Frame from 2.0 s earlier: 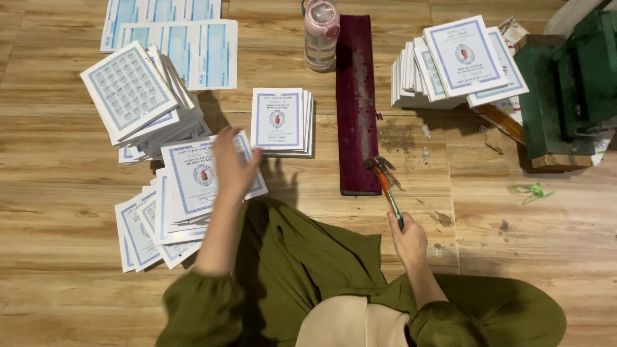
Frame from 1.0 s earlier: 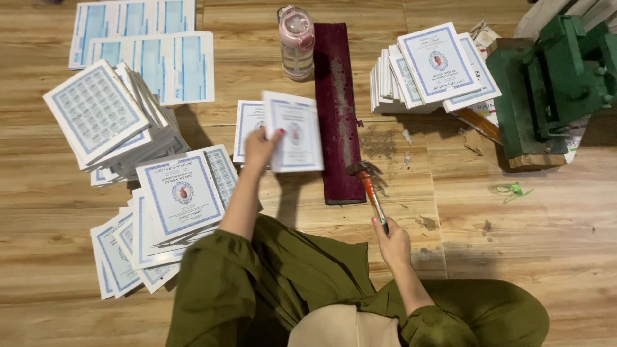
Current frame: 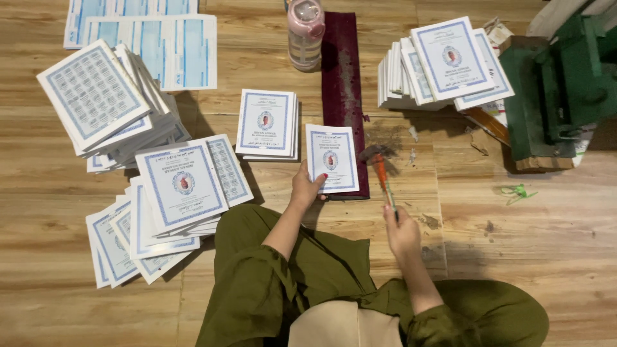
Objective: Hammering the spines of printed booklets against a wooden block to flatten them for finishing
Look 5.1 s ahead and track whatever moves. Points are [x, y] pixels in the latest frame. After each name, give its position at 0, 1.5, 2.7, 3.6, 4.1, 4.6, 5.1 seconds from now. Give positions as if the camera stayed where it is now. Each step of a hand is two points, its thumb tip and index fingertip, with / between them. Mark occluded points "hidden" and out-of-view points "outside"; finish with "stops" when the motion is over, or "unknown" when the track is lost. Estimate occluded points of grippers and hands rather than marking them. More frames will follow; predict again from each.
claw hammer with orange handle: [386, 187] [369, 168] [372, 196] [399, 187] [393, 189] [382, 194] [388, 189]
left hand: [327, 175]/[317, 166] [324, 177]/[314, 164] [328, 174]/[322, 173] stops
right hand: [386, 211]/[384, 219] [369, 186]/[375, 192] [373, 217]/[373, 220] [392, 202]/[385, 203] [383, 206]/[392, 219] [380, 213]/[385, 222] [384, 205]/[390, 218]

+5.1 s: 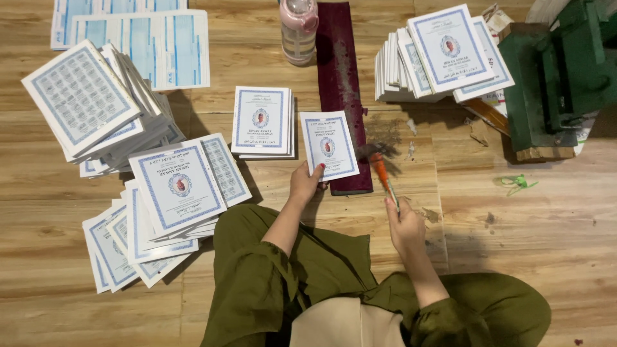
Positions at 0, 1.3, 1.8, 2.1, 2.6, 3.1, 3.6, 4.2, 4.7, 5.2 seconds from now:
claw hammer with orange handle: [387, 184] [380, 153] [386, 149] [417, 187] [395, 188] [404, 186] [396, 190] [386, 185] [386, 183] [380, 170]
white booklet with blue border: [329, 146] [331, 149] [333, 149] [365, 140] [345, 141] [341, 142] [334, 148] [328, 140] [334, 143] [336, 152]
left hand: [324, 164]/[321, 171] [326, 168]/[322, 175] [327, 168]/[323, 173] [323, 148]/[332, 134] [335, 151]/[330, 161] [317, 144]/[314, 135] [326, 169]/[319, 163] [320, 163]/[317, 158] [323, 165]/[319, 161] [328, 175]/[323, 170]
right hand: [383, 201]/[390, 214] [381, 168]/[383, 181] [384, 166]/[381, 177] [416, 202]/[407, 215] [395, 205]/[392, 215] [402, 199]/[393, 212] [393, 208]/[392, 216] [386, 202]/[392, 204] [388, 201]/[396, 212] [384, 187]/[391, 200]

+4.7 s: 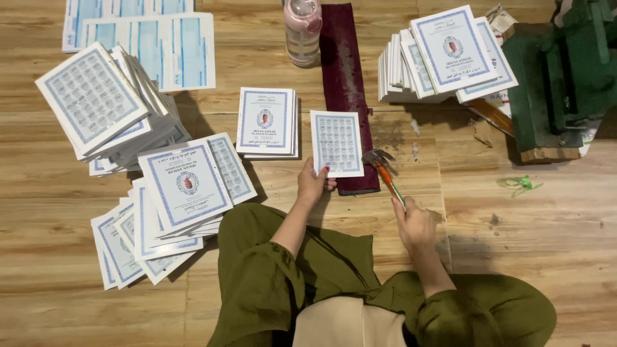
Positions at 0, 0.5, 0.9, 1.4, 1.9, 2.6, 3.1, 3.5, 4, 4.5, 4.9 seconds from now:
claw hammer with orange handle: [389, 183] [384, 171] [385, 173] [383, 150] [396, 151] [395, 185] [385, 151] [396, 150] [381, 176] [378, 171] [376, 188]
white booklet with blue border: [337, 144] [339, 153] [340, 154] [341, 156] [341, 155] [335, 151] [336, 150] [337, 150] [337, 150] [335, 146] [333, 142]
left hand: [326, 166]/[323, 162] [331, 176]/[327, 171] [331, 176]/[328, 173] [330, 178]/[327, 174] [331, 176]/[327, 173] [326, 173]/[322, 169] [328, 173]/[324, 170] [329, 173]/[325, 170] [325, 172]/[323, 168] [323, 169]/[322, 165] [322, 163]/[320, 161]
right hand: [391, 201]/[400, 213] [388, 187]/[395, 201] [386, 193]/[392, 205] [384, 168]/[389, 180] [395, 169]/[393, 181] [402, 203]/[407, 210] [383, 168]/[385, 180] [395, 168]/[391, 183] [382, 194]/[385, 201] [379, 188]/[384, 199] [379, 205]/[388, 215]

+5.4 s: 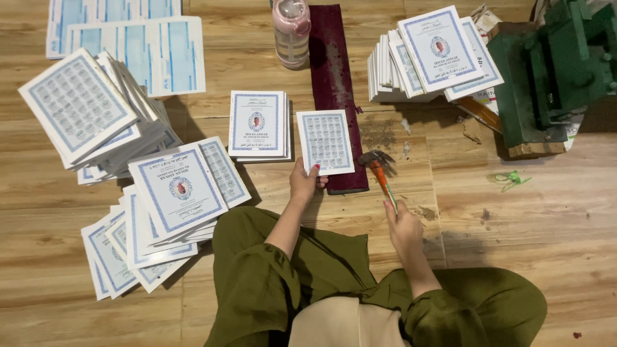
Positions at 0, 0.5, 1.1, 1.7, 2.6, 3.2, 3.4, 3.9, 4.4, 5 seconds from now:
claw hammer with orange handle: [385, 186] [368, 191] [366, 191] [365, 191] [381, 187] [388, 168] [383, 165] [371, 163] [373, 154] [384, 167]
white booklet with blue border: [325, 143] [183, 179] [246, 162] stops
white booklet with blue border: [256, 123] [256, 123] [256, 123] [244, 87] [330, 169] [324, 159] [327, 159] [331, 161] [332, 163] [331, 158]
left hand: [316, 164]/[313, 160] [164, 217]/[144, 202] [284, 144]/[235, 118] [236, 98]/[222, 97] [322, 183]/[297, 172] [315, 167]/[307, 160] [321, 168]/[313, 159] stops
right hand: [382, 207]/[389, 214] [375, 209]/[380, 217] [372, 212]/[376, 217] [372, 210]/[375, 217] [383, 203]/[381, 215] [386, 183]/[383, 193] [380, 180]/[379, 185] [371, 181]/[376, 190] [374, 176]/[383, 184] [381, 184]/[379, 191]

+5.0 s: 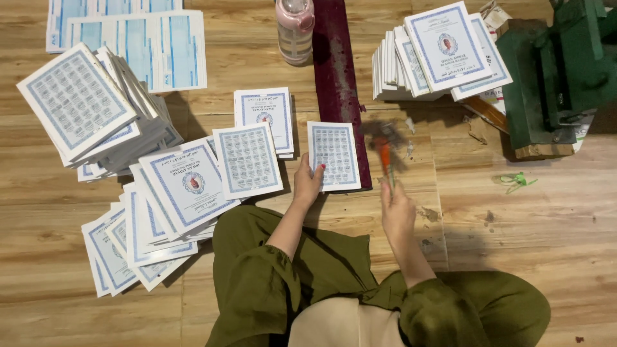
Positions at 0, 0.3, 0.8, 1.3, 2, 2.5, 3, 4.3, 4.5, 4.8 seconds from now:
claw hammer with orange handle: [388, 166] [394, 159] [391, 175] [374, 179] [387, 183] [378, 183] [390, 188] [376, 186] [396, 174] [377, 177]
white booklet with blue border: [334, 156] [334, 156] [336, 156] [333, 154] [334, 150] [333, 148] [329, 142] [331, 145] stops
left hand: [324, 165]/[318, 155] [325, 166]/[317, 155] [327, 165]/[320, 155] [326, 165]/[320, 154] [326, 159]/[318, 149] [329, 170]/[324, 173] [323, 165]/[318, 158] [324, 167]/[318, 160] stops
right hand: [384, 183]/[382, 190] [391, 177]/[393, 186] [385, 192]/[388, 196] [375, 195]/[382, 201] [385, 202]/[387, 212] [379, 198]/[378, 213] [387, 204]/[387, 210] [378, 206]/[385, 216] [395, 190]/[394, 200] [378, 195]/[385, 205]

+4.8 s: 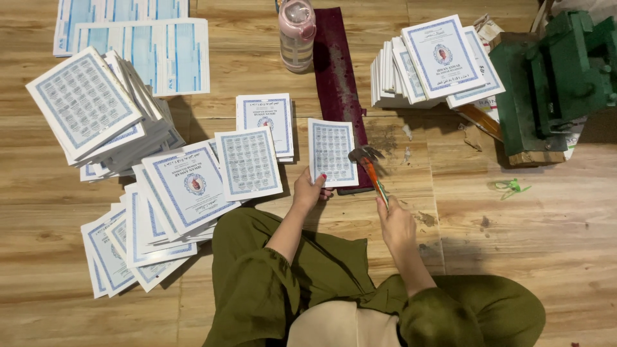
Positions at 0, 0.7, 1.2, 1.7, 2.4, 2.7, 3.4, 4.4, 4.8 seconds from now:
claw hammer with orange handle: [375, 182] [391, 166] [375, 172] [400, 159] [389, 186] [393, 155] [370, 156] [373, 185] [368, 189]
right hand: [376, 200]/[383, 211] [384, 184]/[383, 189] [373, 190]/[381, 200] [399, 175]/[403, 188] [394, 203]/[402, 214] [388, 175]/[391, 189] [374, 173]/[380, 186] [374, 204]/[382, 213] [370, 208]/[377, 217]

